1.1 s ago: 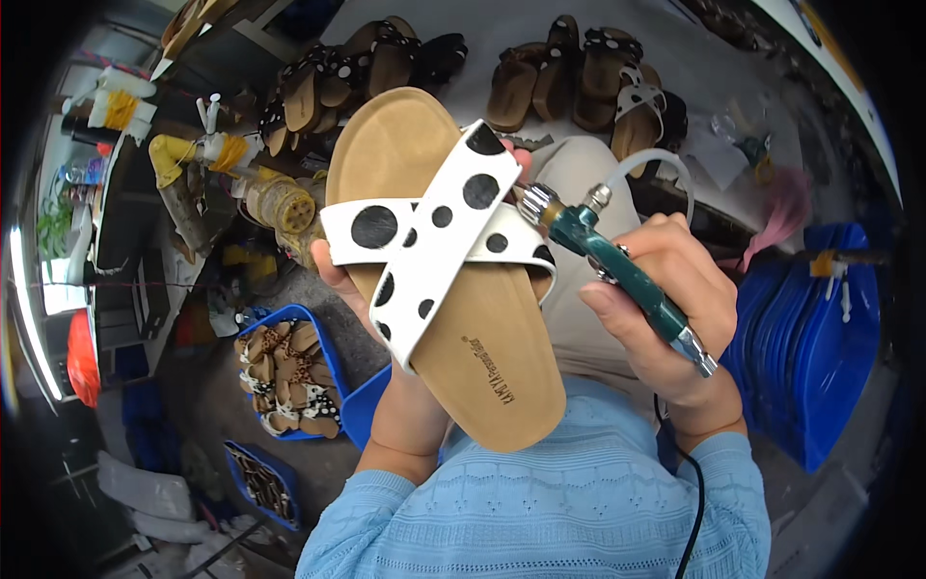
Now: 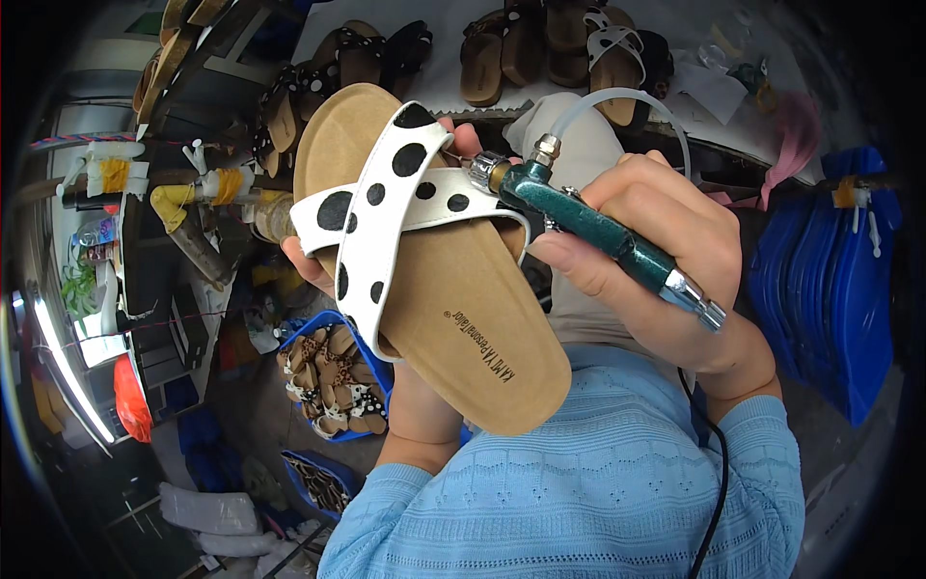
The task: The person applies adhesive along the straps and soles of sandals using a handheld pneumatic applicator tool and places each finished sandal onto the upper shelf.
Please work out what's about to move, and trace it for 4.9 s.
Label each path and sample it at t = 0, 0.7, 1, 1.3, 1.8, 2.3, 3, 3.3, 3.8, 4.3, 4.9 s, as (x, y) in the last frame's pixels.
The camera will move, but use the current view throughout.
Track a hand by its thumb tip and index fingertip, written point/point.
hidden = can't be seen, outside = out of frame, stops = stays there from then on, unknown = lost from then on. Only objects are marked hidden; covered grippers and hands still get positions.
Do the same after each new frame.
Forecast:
white polka-dot cross-strap sandal: (427, 261) (445, 238) (465, 239) (462, 241) (451, 226) (454, 227) (436, 195) (372, 184) (366, 213) (376, 218) (244, 119)
green pneumatic adhesive applicator: (593, 232) (711, 170) (547, 248) (528, 252) (499, 285) (503, 305) (516, 303) (622, 260) (600, 272) (576, 262) (684, 121)
left hand: (279, 248)/(428, 126) (315, 196)/(422, 125) (339, 184)/(443, 136) (342, 189)/(444, 142) (342, 200)/(420, 155) (353, 197)/(432, 152) (356, 210)/(421, 155) (385, 262)/(317, 111) (456, 347)/(333, 140) (453, 325)/(338, 158) (115, 134)/(188, 3)
right hand: (550, 253)/(582, 234) (749, 234)/(690, 228) (532, 305)/(537, 268) (506, 306)/(520, 273) (474, 318)/(512, 286) (487, 337)/(524, 308) (505, 320)/(524, 296) (644, 335)/(611, 245) (617, 357)/(607, 285) (584, 363)/(603, 272) (737, 119)/(691, 155)

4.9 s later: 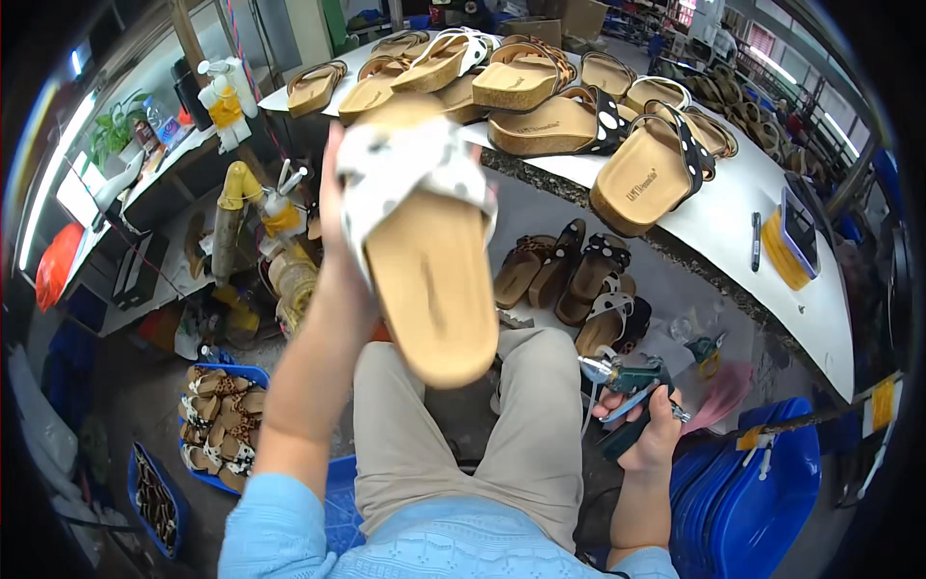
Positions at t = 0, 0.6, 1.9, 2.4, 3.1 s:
white polka-dot cross-strap sandal: (420, 239) (594, 78) hidden hidden hidden
green pneumatic adhesive applicator: (634, 384) (642, 389) (613, 412) (546, 425) (517, 450)
white polka-dot cross-strap sandal: (606, 318) (606, 318) (536, 309) (458, 358) (418, 371)
left hand: (331, 129)/(456, 120) (572, 36)/(559, 33) (472, 285)/(550, 288) (421, 357)/(493, 313) (349, 376)/(462, 322)
right hand: (663, 389)/(629, 402) (672, 385)/(637, 415) (587, 429)/(616, 424) (516, 431)/(550, 432) (499, 459)/(526, 459)

